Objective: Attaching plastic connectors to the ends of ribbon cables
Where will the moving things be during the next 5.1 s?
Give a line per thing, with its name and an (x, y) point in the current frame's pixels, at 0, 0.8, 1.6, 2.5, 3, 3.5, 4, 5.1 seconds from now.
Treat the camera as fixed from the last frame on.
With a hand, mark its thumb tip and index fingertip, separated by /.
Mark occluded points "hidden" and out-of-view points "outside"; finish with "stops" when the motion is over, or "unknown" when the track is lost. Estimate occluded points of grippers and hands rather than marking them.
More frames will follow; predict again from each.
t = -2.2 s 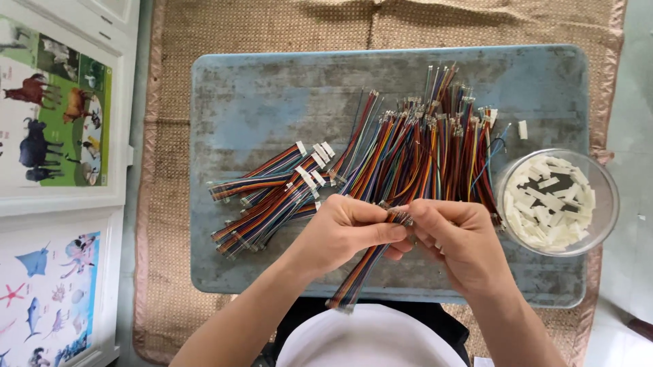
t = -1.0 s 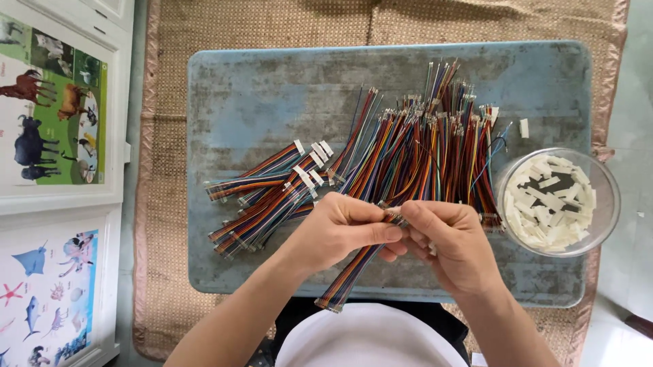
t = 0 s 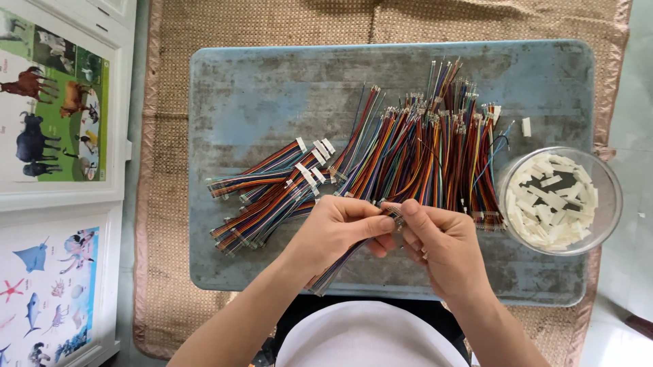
rainbow ribbon cable: (345, 257) (343, 261) (342, 246) (344, 233) (353, 220) (354, 224) (334, 246) (334, 242)
handful of white plastic connectors: hidden (432, 252) (421, 230) (428, 228) (438, 234) (442, 238) (443, 239) (442, 233)
white plastic connector: hidden hidden hidden hidden (394, 213) (400, 221) (403, 227) (400, 226)
left hand: (392, 223)/(395, 231) (392, 229)/(398, 233) (394, 231)/(402, 231) (391, 213)/(400, 214) (392, 234)/(401, 234) (395, 242)/(397, 247) (387, 243)/(388, 248) (384, 237)/(383, 245)
right hand: (408, 201)/(392, 207) (405, 219)/(395, 222) (415, 211)/(396, 196) (411, 199)/(393, 197) (405, 230)/(395, 211) (411, 233)/(401, 219) (413, 233)/(403, 216) (409, 229)/(400, 216)

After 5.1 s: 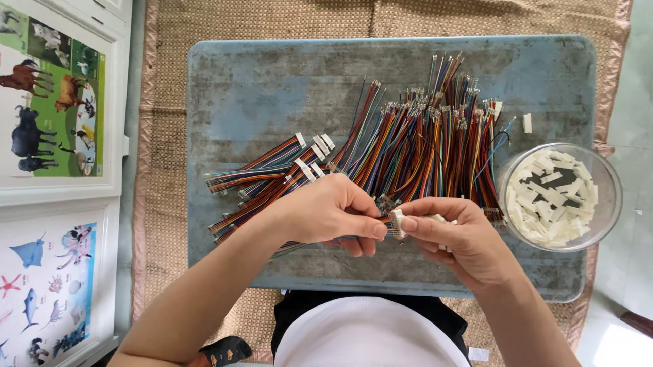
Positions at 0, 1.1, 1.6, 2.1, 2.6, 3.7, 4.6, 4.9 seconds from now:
rainbow ribbon cable: (332, 238) (373, 229) (367, 218) (360, 220) (357, 220) (266, 220) stops
rainbow ribbon cable: hidden hidden hidden hidden (372, 153) (381, 158) (376, 176) (365, 209)
handful of white plastic connectors: (441, 229) (427, 235) (431, 222) (423, 226) (410, 227) (425, 235) (418, 241) (414, 258)
white plastic connector: (398, 222) (387, 230) (392, 217) (384, 220) (374, 220) (295, 190) stops
left hand: (382, 232)/(381, 241) (372, 234)/(375, 244) (374, 224)/(366, 236) (369, 227)/(365, 238) (365, 225)/(362, 235) (363, 206)/(350, 206) (391, 207)/(401, 204) (366, 162)/(381, 160)
right hand: (407, 225)/(398, 212) (388, 231)/(383, 225) (393, 221)/(393, 209) (385, 221)/(385, 212) (375, 225)/(374, 216) (408, 196)/(395, 191) (379, 232)/(376, 240) (380, 264)/(366, 271)

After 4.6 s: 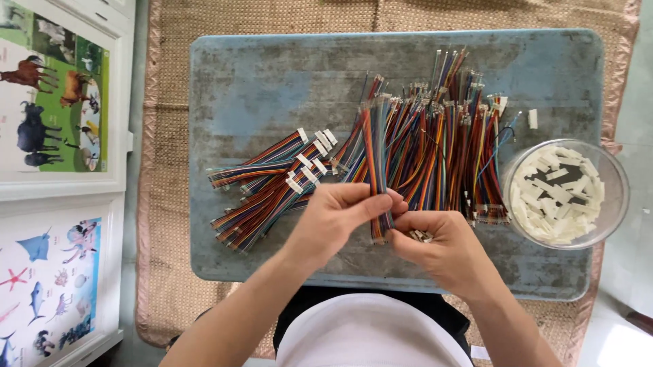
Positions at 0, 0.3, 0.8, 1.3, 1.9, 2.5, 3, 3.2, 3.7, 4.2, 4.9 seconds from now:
rainbow ribbon cable: (377, 171) (365, 204) (367, 250) (365, 252) (363, 206) (356, 230) (341, 247) (336, 249) (352, 225) (356, 218) (359, 229)
handful of white plastic connectors: (419, 236) (415, 253) hidden hidden (432, 223) (429, 220) (434, 240) (434, 241) (438, 241) (436, 227) (429, 235)
white plastic connector: hidden hidden hidden hidden (413, 204) (395, 224) (397, 229) (397, 229) (396, 233) (396, 225) (389, 231)
left hand: (392, 201)/(401, 199) (366, 157)/(382, 155) (405, 223)/(410, 222) (408, 221)/(413, 227) (387, 206)/(397, 213) (386, 247)/(394, 252) (381, 244)/(383, 251) (381, 244)/(384, 250) (380, 244)/(382, 250) (380, 237)/(380, 243) (373, 240)/(370, 256)
right hand: (379, 227)/(377, 236) (381, 260)/(367, 266) (412, 192)/(394, 191) (401, 200)/(390, 196) (425, 205)/(399, 186) (398, 228)/(395, 207) (404, 233)/(395, 221) (404, 232)/(396, 222) (403, 237)/(392, 224) (401, 231)/(396, 219) (391, 240)/(389, 229)

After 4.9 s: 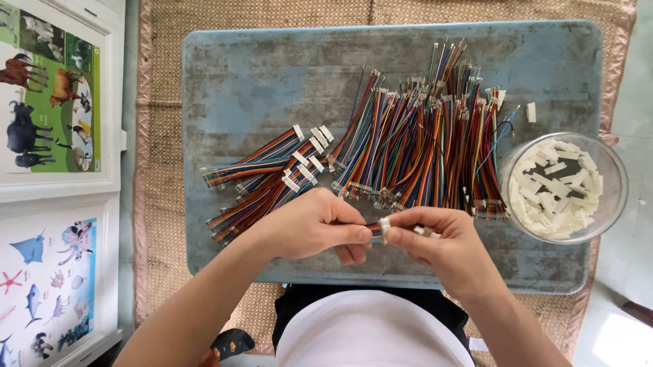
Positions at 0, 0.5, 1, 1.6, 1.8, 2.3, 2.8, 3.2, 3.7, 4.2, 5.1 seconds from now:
rainbow ribbon cable: (352, 227) (357, 213) (325, 212) (273, 208) (258, 224) stops
rainbow ribbon cable: hidden hidden hidden hidden hidden (394, 144) (364, 163) (356, 194) (362, 247) (358, 252) (351, 224)
handful of white plastic connectors: (425, 231) (423, 219) (425, 228) (445, 218) (441, 216) hidden hidden hidden (438, 236) (439, 241) (425, 227)
white plastic connector: (385, 228) (387, 212) (389, 208) (316, 197) (314, 197) (310, 198) stops
left hand: (369, 237)/(366, 253) (376, 219)/(375, 232) (375, 217)/(366, 220) (312, 200)/(300, 191) (367, 200)/(342, 180) (375, 207)/(371, 188) (386, 207)/(393, 199) (351, 150)/(366, 146) (398, 225)/(402, 226) (397, 226)/(399, 229) (382, 215)/(389, 216)
right hand: (387, 237)/(386, 226) (387, 219)/(388, 207) (392, 210)/(389, 202) (449, 169)/(413, 186) (439, 168)/(406, 182) (385, 212)/(376, 206) (380, 231)/(379, 235) (374, 258)/(367, 257) (414, 193)/(402, 203) (414, 206)/(395, 200) (412, 203)/(391, 172)

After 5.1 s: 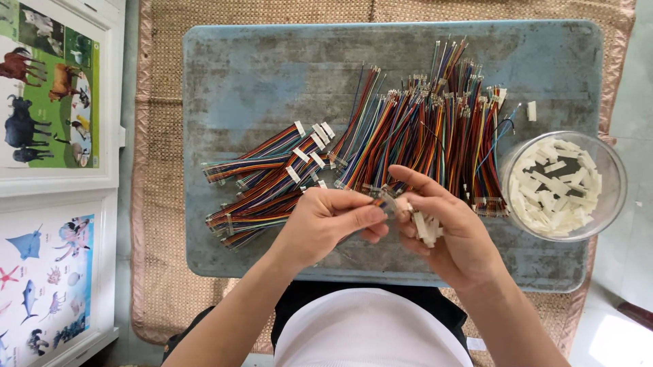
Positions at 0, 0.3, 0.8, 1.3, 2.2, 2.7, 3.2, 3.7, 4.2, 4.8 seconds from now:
rainbow ribbon cable: (352, 222) (355, 228) (351, 225) (329, 246) (329, 243) (342, 236) (354, 219) (355, 225) (362, 217) (346, 223)
handful of white plastic connectors: (425, 226) (421, 232) (428, 248) (433, 250) (435, 251) (434, 244) (430, 232) (424, 237) (430, 227) (412, 230)
white plastic connector: (403, 204) (397, 210) (389, 219) (394, 228) (393, 226) (393, 232) (390, 224) (384, 228) (389, 219) (373, 225)
left hand: (383, 214)/(389, 215) (392, 241)/(398, 239) (387, 238)/(392, 240) (377, 242)/(378, 248) (377, 240)/(378, 247) (375, 240)/(375, 247) (374, 233)/(373, 244) (366, 238)/(361, 252) (375, 226)/(368, 239) (360, 227)/(361, 234)
right hand: (413, 203)/(392, 172) (405, 208)/(389, 199) (398, 238)/(388, 222) (404, 234)/(392, 220) (401, 232)/(392, 218) (398, 236)/(390, 222) (395, 232)/(393, 222) (385, 238)/(384, 232) (392, 226)/(391, 215) (377, 230)/(374, 220)

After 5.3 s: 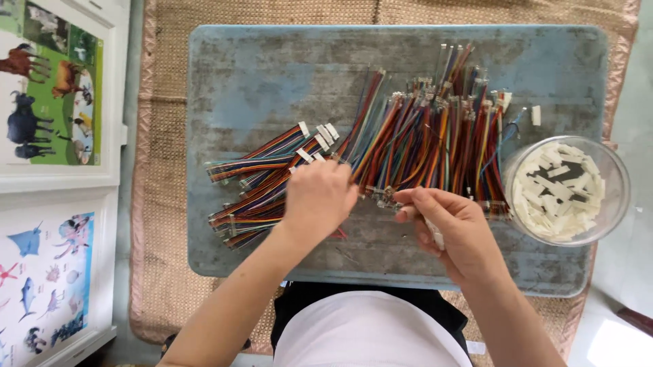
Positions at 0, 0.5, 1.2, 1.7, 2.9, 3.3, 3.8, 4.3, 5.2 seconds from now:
rainbow ribbon cable: (369, 143) (370, 162) (361, 200) (365, 249) (361, 255) (359, 256) (361, 219) (358, 230) (341, 252)
handful of white plastic connectors: (436, 234) hidden hidden hidden (441, 244) (438, 239) (435, 234) (440, 234) (449, 258)
white plastic connector: hidden hidden hidden hidden hidden hidden hidden (399, 225) (407, 237)
left hand: (356, 188)/(343, 182) (378, 221)/(388, 195) (359, 169)/(374, 174) (402, 225)/(407, 222) (398, 231)/(403, 230) (401, 228)/(409, 232) (390, 224)/(399, 225) (391, 244)/(400, 243) (389, 252)/(391, 256)
right hand: (418, 192)/(400, 195) (379, 219)/(370, 211) (376, 251)/(373, 259) (415, 201)/(401, 197) (416, 202)/(406, 207) (399, 203)/(389, 200) (419, 216)/(408, 198) (408, 232)/(401, 219) (415, 243)/(408, 228)

